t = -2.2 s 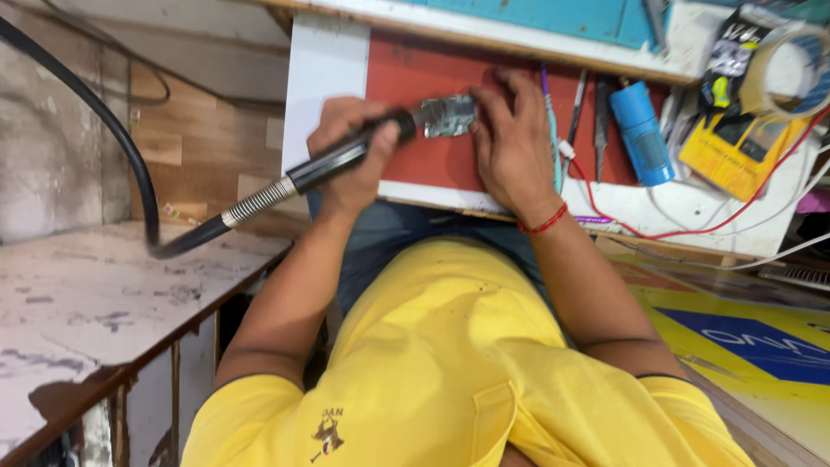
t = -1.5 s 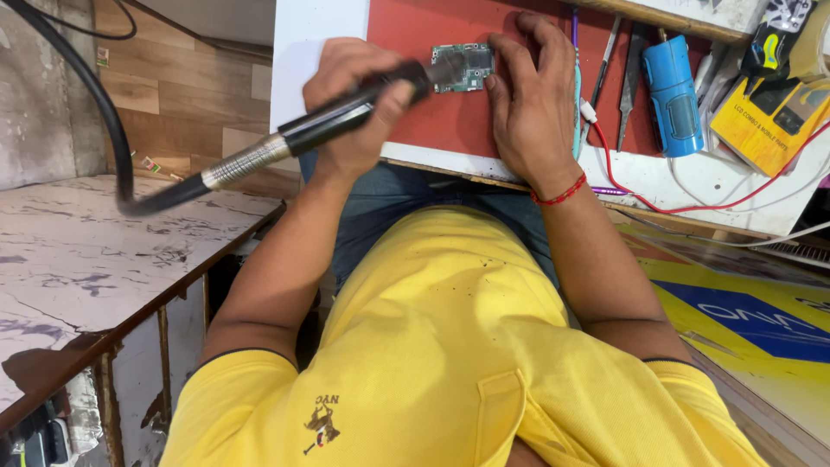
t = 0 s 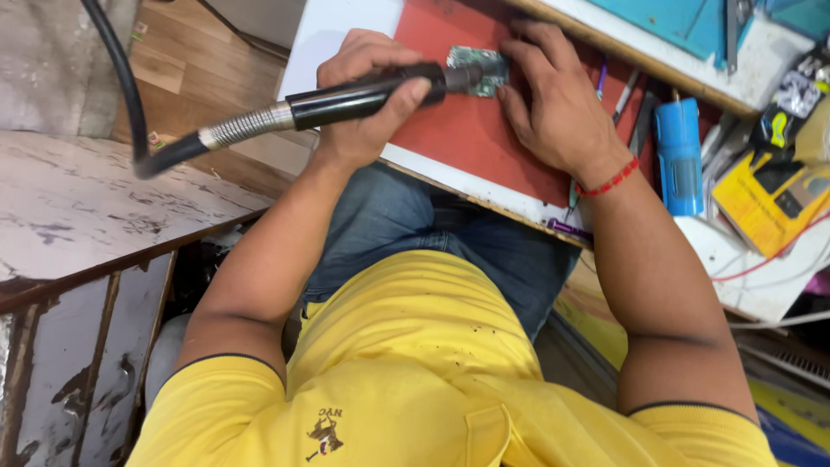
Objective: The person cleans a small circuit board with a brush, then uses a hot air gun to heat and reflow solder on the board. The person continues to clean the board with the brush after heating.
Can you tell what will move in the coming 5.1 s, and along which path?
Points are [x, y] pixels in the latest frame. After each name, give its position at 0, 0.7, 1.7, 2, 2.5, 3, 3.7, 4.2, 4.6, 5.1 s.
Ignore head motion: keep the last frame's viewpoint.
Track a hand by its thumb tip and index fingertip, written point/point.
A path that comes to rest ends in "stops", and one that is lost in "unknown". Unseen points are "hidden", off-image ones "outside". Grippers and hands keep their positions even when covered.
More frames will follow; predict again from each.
black hot air gun: [363, 97] [368, 109] [360, 96] [365, 109] [362, 100] [359, 108] [357, 105] [347, 93] [356, 103] [349, 93]
small green circuit board: [477, 71] [479, 70] [479, 83] [478, 80] [474, 80] [475, 76] [474, 86] stops
right hand: [505, 93]/[505, 45] [508, 92]/[513, 53] [507, 98]/[510, 57] [510, 100]/[512, 60] [504, 95]/[508, 49] [507, 92]/[511, 47] [510, 100]/[511, 61] stops

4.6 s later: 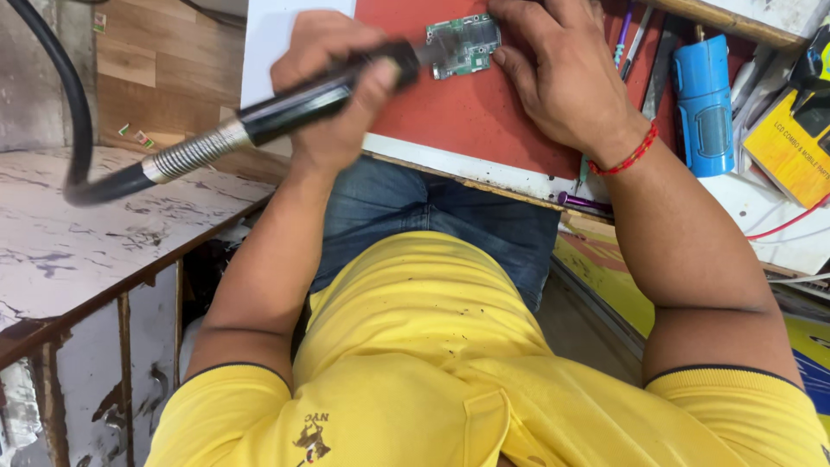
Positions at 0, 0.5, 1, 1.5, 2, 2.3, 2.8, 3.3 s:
black hot air gun: [327, 95] [317, 84] [317, 85] [341, 108] [320, 88] [333, 93] [339, 97] [330, 104]
left hand: [392, 71]/[375, 41] [391, 64]/[369, 30] [393, 73]/[374, 43] [407, 93]/[390, 61] [380, 64]/[364, 40] [393, 67]/[378, 38] [406, 86]/[390, 52] [403, 89]/[386, 55]
right hand: [504, 58]/[501, 16] [503, 61]/[499, 20] [502, 61]/[501, 17] [507, 54]/[504, 11] [494, 63]/[487, 11] [493, 58]/[488, 5] [496, 54]/[492, 5] [501, 53]/[498, 11]

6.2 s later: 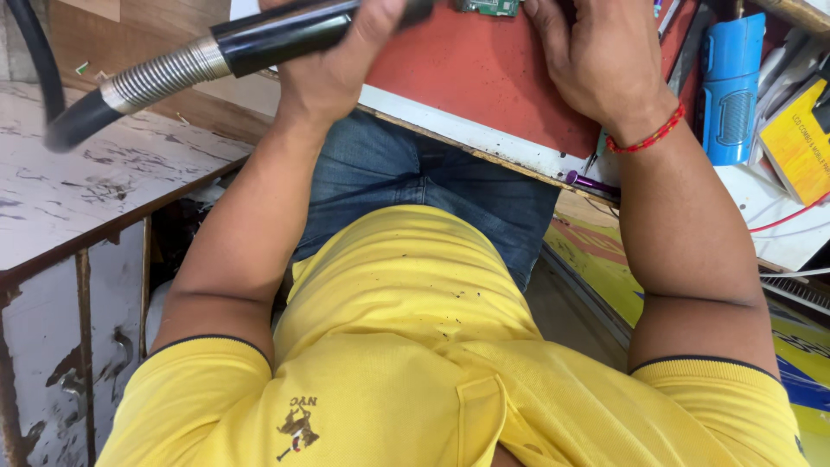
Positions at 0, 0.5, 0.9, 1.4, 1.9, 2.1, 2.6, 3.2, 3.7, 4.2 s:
black hot air gun: [318, 25] [337, 45] [305, 19] [320, 46] outside outside [314, 6] outside outside [317, 8]
left hand: [401, 11]/[392, 4] [412, 27]/[400, 26] outside/[369, 0] [399, 16]/outside outside outside outside outside outside outside

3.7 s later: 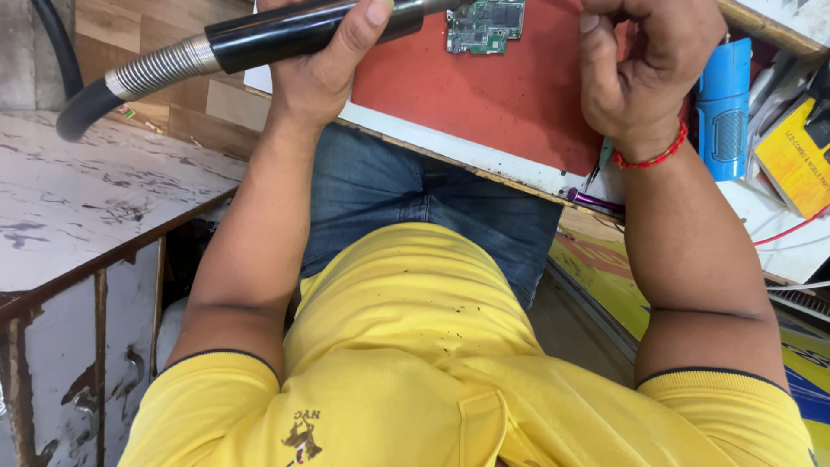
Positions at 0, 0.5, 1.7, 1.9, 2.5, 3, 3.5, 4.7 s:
black hot air gun: [309, 27] [325, 40] [336, 48] [333, 43] [344, 59] [339, 48] [328, 29] [334, 36]
small green circuit board: [484, 26] [484, 26] [482, 20] [483, 21] [483, 19] [483, 19] [482, 19] [486, 7]
left hand: [385, 8]/[366, 19] [408, 31]/[392, 19] [421, 56]/[407, 17] [418, 45]/[396, 7] [421, 56]/[404, 17] [413, 43]/[391, 5] [411, 30]/outside [411, 28]/outside
right hand: [598, 15]/[596, 22] [557, 35]/[551, 26] [530, 45]/outside [524, 44]/outside [526, 44]/[525, 2] [520, 39]/outside [519, 40]/outside [528, 29]/outside

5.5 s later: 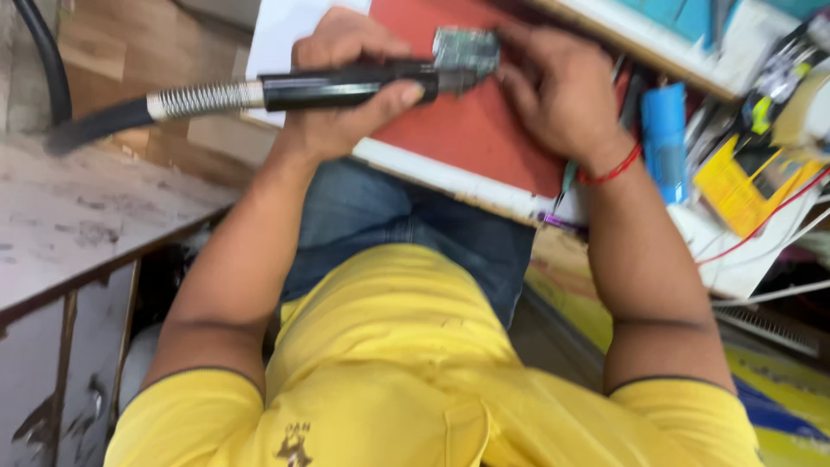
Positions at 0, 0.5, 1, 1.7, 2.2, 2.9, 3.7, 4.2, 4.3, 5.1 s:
black hot air gun: [348, 87] [335, 79] [328, 83] [307, 58] [304, 52] [325, 67] [321, 71] [315, 59] [331, 79] [344, 91]
left hand: [414, 88]/[394, 54] [404, 71]/[381, 39] [392, 68]/[377, 39] [377, 47]/[366, 29] [377, 45]/[363, 26] [397, 60]/[380, 43] [394, 73]/[385, 52] [389, 57]/[373, 33] [399, 67]/[382, 39] [409, 82]/[393, 51]

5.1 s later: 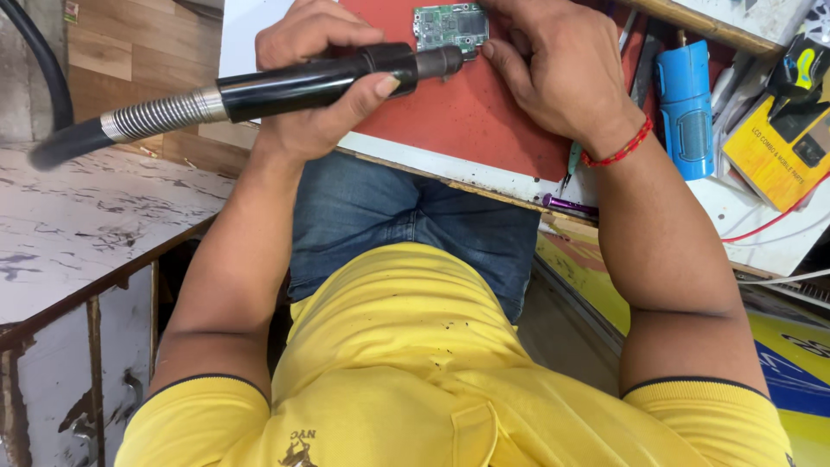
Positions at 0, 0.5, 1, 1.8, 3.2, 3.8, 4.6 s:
black hot air gun: [315, 83] [312, 83] [309, 89] [293, 66] [291, 69] [302, 82] [312, 65]
small green circuit board: [450, 31] [448, 31] [448, 34] [456, 36] [448, 55] [449, 42] [450, 36]
right hand: [494, 51]/[491, 4] [493, 50]/[486, 4] [490, 59]/[488, 8] [497, 49]/[497, 15] [494, 63]/[479, 24] [491, 57]/[484, 20] [486, 55]/[477, 3]

